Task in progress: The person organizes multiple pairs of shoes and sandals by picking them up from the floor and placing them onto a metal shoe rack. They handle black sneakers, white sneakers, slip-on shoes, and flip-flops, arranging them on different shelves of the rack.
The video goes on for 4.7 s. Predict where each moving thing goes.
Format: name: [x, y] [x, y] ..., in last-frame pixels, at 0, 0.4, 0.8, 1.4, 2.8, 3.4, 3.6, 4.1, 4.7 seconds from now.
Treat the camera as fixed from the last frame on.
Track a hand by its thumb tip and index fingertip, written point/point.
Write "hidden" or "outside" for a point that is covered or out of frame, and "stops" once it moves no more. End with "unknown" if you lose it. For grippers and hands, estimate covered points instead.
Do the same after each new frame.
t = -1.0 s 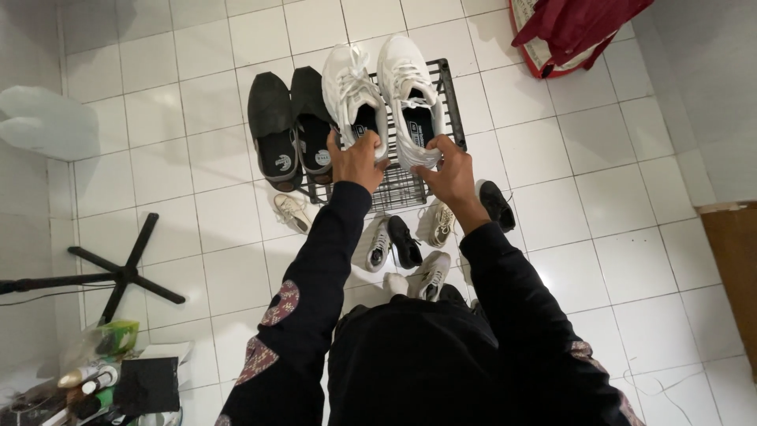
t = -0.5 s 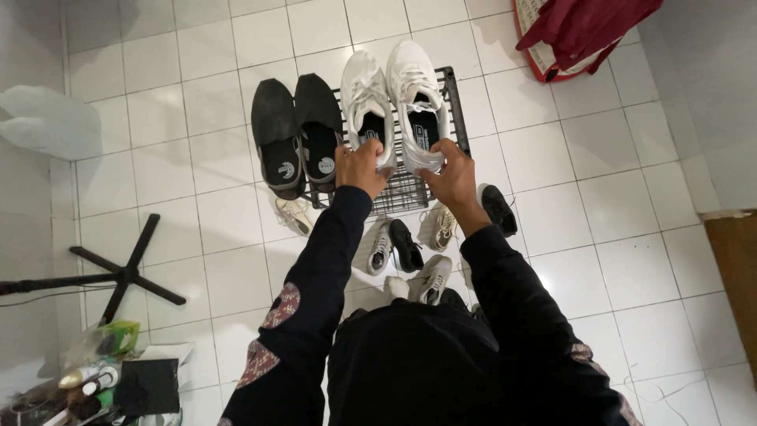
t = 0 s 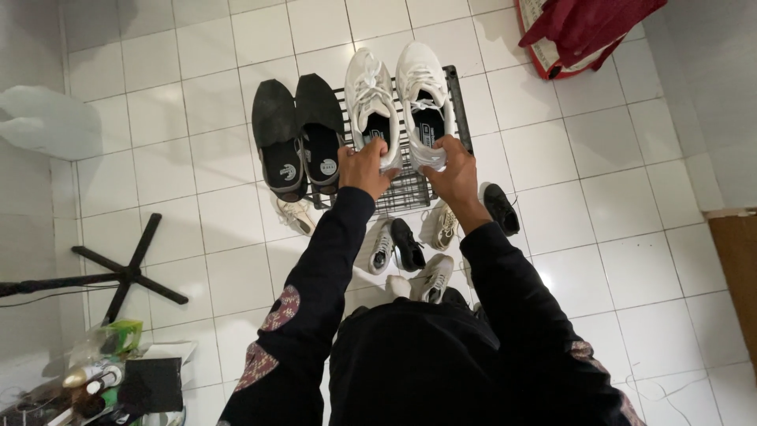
black slip-on shoe: [278, 136] [278, 136] [278, 136] [278, 136] [287, 123] [292, 134] stops
left hand: [398, 171]/[383, 156] [348, 161]/[333, 151] [344, 177]/[344, 167] [334, 166]/[316, 153] [307, 155]/[291, 146] [285, 168]/[284, 182] [289, 166]/[274, 177] [293, 177]/[291, 181] [290, 179]/[292, 179]
right hand: [426, 167]/[437, 148] [426, 165]/[439, 145] [426, 163]/[436, 144] [409, 159]/[426, 130] [382, 167]/[396, 135] [387, 166]/[421, 130] [378, 167]/[404, 132] [350, 188]/[343, 186] [349, 185]/[343, 185]

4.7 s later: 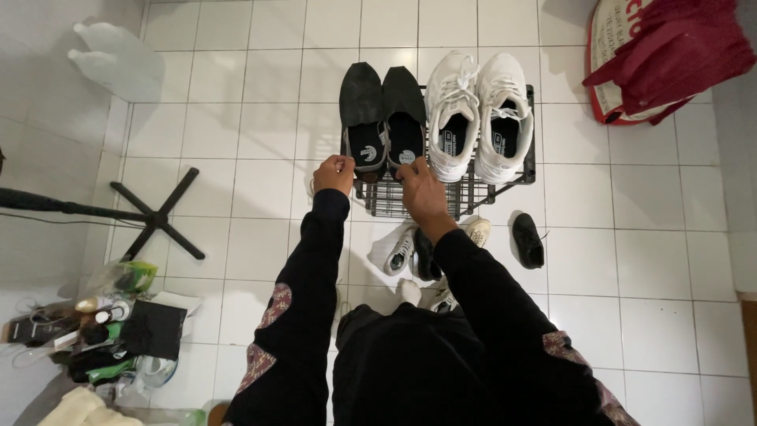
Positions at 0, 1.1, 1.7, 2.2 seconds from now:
black slip-on shoe: [403, 120] [407, 141] [407, 141] hidden
black slip-on shoe: [363, 120] [370, 141] [370, 141] hidden
left hand: [349, 162]/[349, 163] [292, 250]/[303, 236] [292, 265]/[297, 258] [313, 266]/[319, 268]
right hand: [406, 180]/[400, 179] [281, 262]/[289, 244] [279, 279]/[285, 284] [310, 275]/[309, 275]

